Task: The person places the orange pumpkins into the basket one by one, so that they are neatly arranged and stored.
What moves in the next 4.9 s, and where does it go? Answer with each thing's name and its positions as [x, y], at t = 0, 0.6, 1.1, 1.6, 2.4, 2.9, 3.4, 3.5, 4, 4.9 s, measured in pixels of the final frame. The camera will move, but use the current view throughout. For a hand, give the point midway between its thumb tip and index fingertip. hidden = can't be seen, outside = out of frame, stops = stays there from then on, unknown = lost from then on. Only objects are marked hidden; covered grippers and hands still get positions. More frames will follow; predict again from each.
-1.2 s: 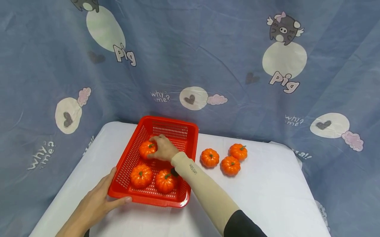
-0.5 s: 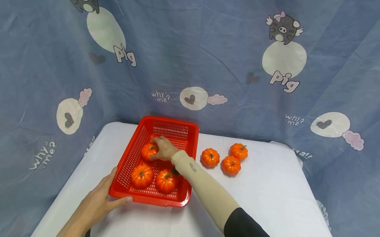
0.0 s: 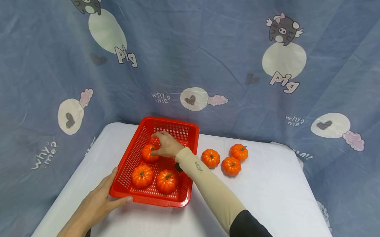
right hand: [146, 145] [152, 141] [162, 140] [171, 144] [193, 150] [212, 155] [227, 159] [229, 160] [232, 162] [226, 165]

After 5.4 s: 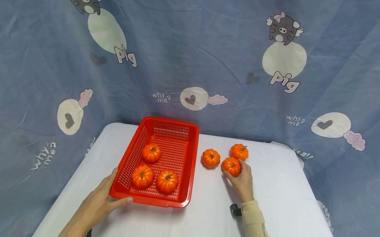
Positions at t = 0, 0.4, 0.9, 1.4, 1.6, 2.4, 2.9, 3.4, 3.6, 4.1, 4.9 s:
small orange pumpkin: [231, 167] [231, 168] [231, 166] [231, 161] [230, 159] [218, 151] [214, 146] [202, 143] [200, 143] [192, 140] [177, 143]

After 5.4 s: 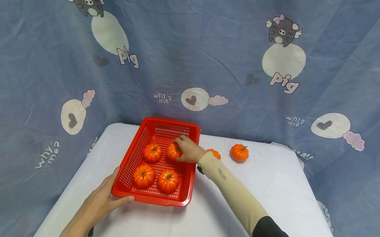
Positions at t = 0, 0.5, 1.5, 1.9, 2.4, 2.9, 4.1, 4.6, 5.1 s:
small orange pumpkin: [175, 151] [174, 158] stops
right hand: [168, 151] [168, 157] [169, 158] [167, 155] [169, 154] [180, 149] [205, 154] stops

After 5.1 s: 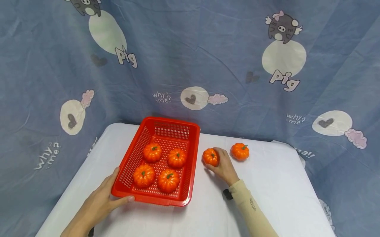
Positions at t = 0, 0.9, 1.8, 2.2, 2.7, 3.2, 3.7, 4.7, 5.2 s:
small orange pumpkin: [211, 157] [213, 155] [213, 143] [208, 136] [188, 131] [175, 126] [163, 120] [158, 125] [158, 133]
right hand: [204, 156] [206, 154] [206, 142] [200, 136] [182, 131] [168, 126] [157, 118] [152, 124] [152, 133]

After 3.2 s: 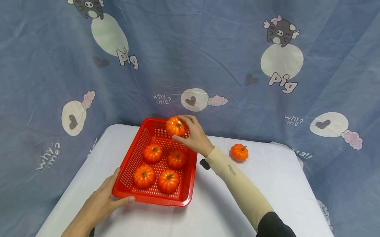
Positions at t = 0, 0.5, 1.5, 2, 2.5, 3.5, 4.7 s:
small orange pumpkin: [176, 126] [164, 120] [158, 126] [158, 134] [157, 137] [157, 140] [159, 141]
right hand: [169, 126] [158, 119] [152, 125] [152, 134] [152, 136] [155, 140] [156, 139]

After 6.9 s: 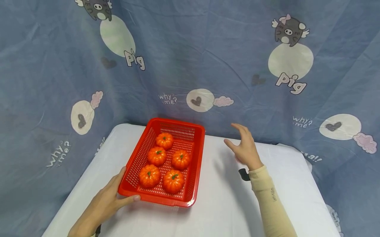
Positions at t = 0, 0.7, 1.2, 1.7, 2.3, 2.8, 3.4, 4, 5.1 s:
small orange pumpkin: [245, 154] [245, 154] [245, 154] [245, 154] [245, 154] [245, 154] [246, 148] [243, 146] [227, 138]
right hand: [222, 132] [244, 142] [244, 146] [243, 150] [240, 152] [240, 152] [241, 148] [238, 145] [222, 137]

